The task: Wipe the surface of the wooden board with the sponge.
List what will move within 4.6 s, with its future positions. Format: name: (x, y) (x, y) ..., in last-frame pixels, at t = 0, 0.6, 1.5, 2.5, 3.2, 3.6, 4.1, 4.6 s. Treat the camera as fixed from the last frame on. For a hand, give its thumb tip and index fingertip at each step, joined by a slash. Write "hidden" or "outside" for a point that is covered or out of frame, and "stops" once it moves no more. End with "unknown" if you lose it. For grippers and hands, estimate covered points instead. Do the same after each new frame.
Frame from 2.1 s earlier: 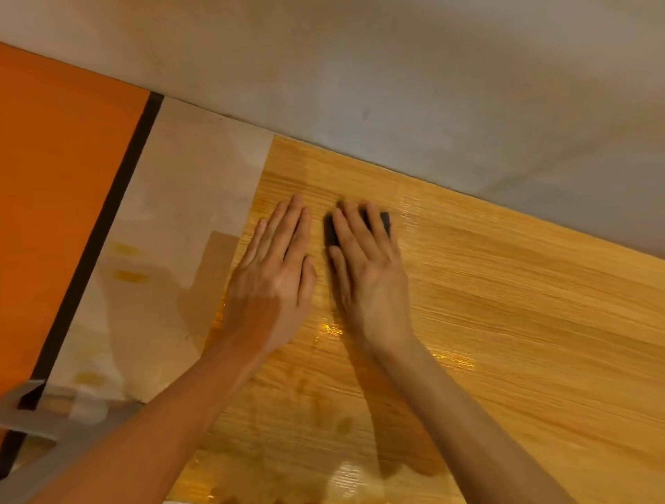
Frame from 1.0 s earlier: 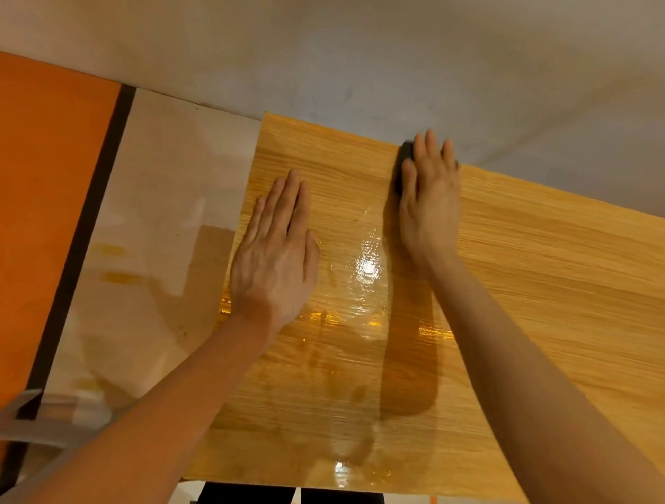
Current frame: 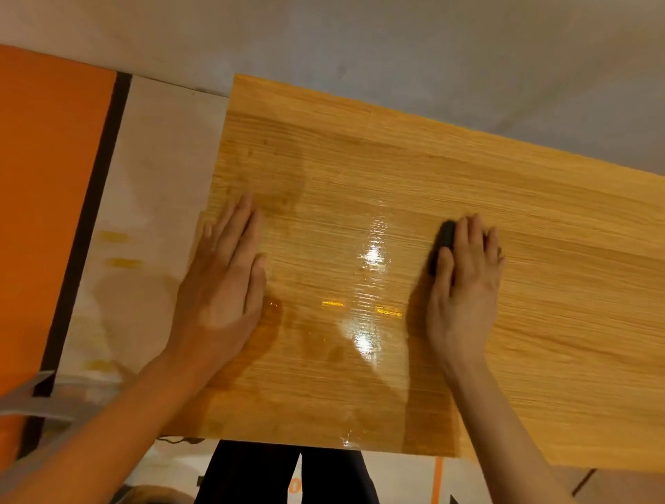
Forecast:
dark gray sponge: (464, 251) (435, 282) (335, 380) (353, 342) (318, 373) (330, 394) (369, 422) (367, 397)
left hand: (259, 255)/(253, 205) (250, 289)/(241, 237) (246, 286)/(241, 237) (236, 342)/(234, 290) stops
right hand: (453, 250)/(466, 222) (418, 283)/(430, 250) (315, 408)/(310, 355) (333, 347)/(351, 305) (303, 383)/(308, 336) (311, 398)/(333, 356) (351, 418)/(374, 380) (350, 395)/(357, 349)

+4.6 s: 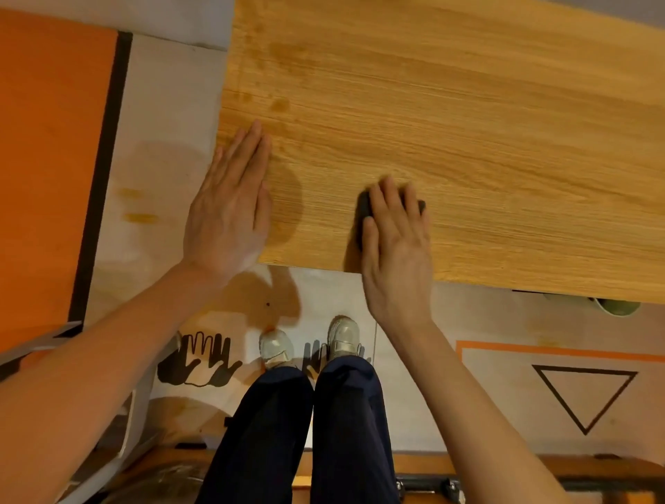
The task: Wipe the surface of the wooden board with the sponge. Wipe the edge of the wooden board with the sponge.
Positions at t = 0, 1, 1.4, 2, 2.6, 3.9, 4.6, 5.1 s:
dark gray sponge: (392, 221) (358, 255) (308, 259) (253, 247) (206, 233) (216, 160) (276, 137) (223, 88)
left hand: (263, 177)/(259, 131) (213, 248)/(190, 218) (208, 264)/(199, 234) (193, 268)/(189, 233) (212, 262)/(181, 246) (217, 242)/(183, 219) (247, 201)/(200, 179) (248, 197)/(202, 179)
right hand: (376, 215)/(379, 181) (353, 282)/(332, 249) (308, 276)/(276, 249) (243, 271)/(223, 234) (195, 236)/(189, 234) (207, 178)/(188, 150) (282, 165)/(248, 144) (202, 93)/(228, 109)

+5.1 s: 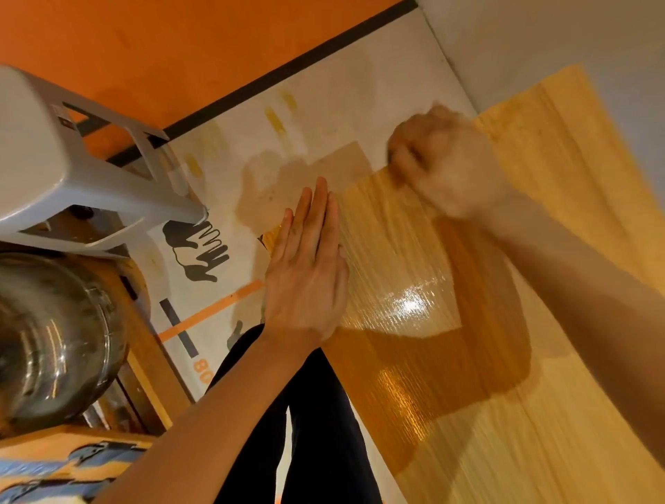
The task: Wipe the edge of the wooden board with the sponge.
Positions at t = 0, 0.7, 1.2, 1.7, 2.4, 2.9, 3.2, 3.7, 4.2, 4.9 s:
dark gray sponge: (418, 151) (439, 185) (450, 161) (460, 131) (479, 116) (525, 189) (537, 154) (491, 110) (560, 73) (592, 127)
left hand: (337, 242)/(326, 191) (339, 242)/(325, 188) (391, 204)/(378, 148) (396, 208)/(379, 152) (398, 206)/(383, 152) (397, 209)/(383, 151) (397, 210)/(382, 155) (460, 185)/(439, 130) (455, 186)/(443, 126) (457, 185)/(443, 127)
right hand: (398, 141)/(403, 164) (418, 209)/(417, 167) (431, 181)/(432, 141) (442, 114)/(433, 137) (459, 98)/(451, 128) (505, 205)/(509, 162) (519, 168)/(526, 125) (484, 108)/(462, 113) (548, 57)/(539, 47) (570, 130)/(589, 92)

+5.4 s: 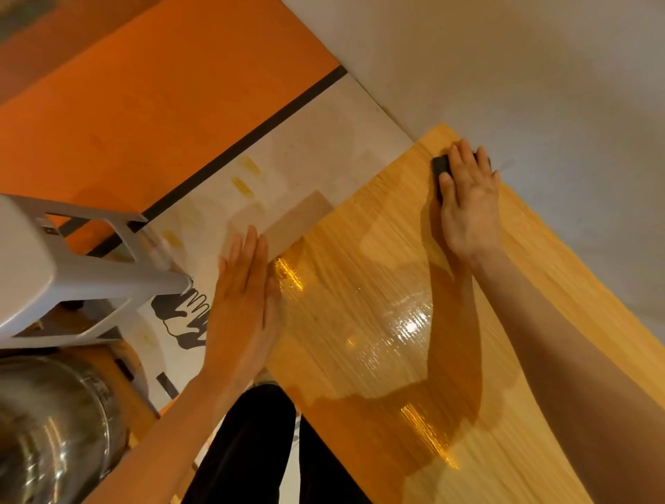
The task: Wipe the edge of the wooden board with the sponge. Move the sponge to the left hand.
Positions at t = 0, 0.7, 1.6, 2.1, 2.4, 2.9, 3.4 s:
dark gray sponge: (462, 175) (270, 300) (295, 357) (331, 450) (346, 454) (338, 417) (347, 404)
left hand: (272, 274)/(259, 235) (226, 338)/(234, 286) (217, 337)/(230, 291) (270, 378)/(285, 317) (338, 426)/(360, 385) (328, 395)/(340, 386) (339, 427)/(343, 369)
right hand: (449, 171)/(456, 144) (253, 322)/(250, 283) (262, 364)/(295, 326) (324, 462)/(341, 424) (350, 426)/(348, 397) (371, 438)/(373, 415) outside/(365, 433)

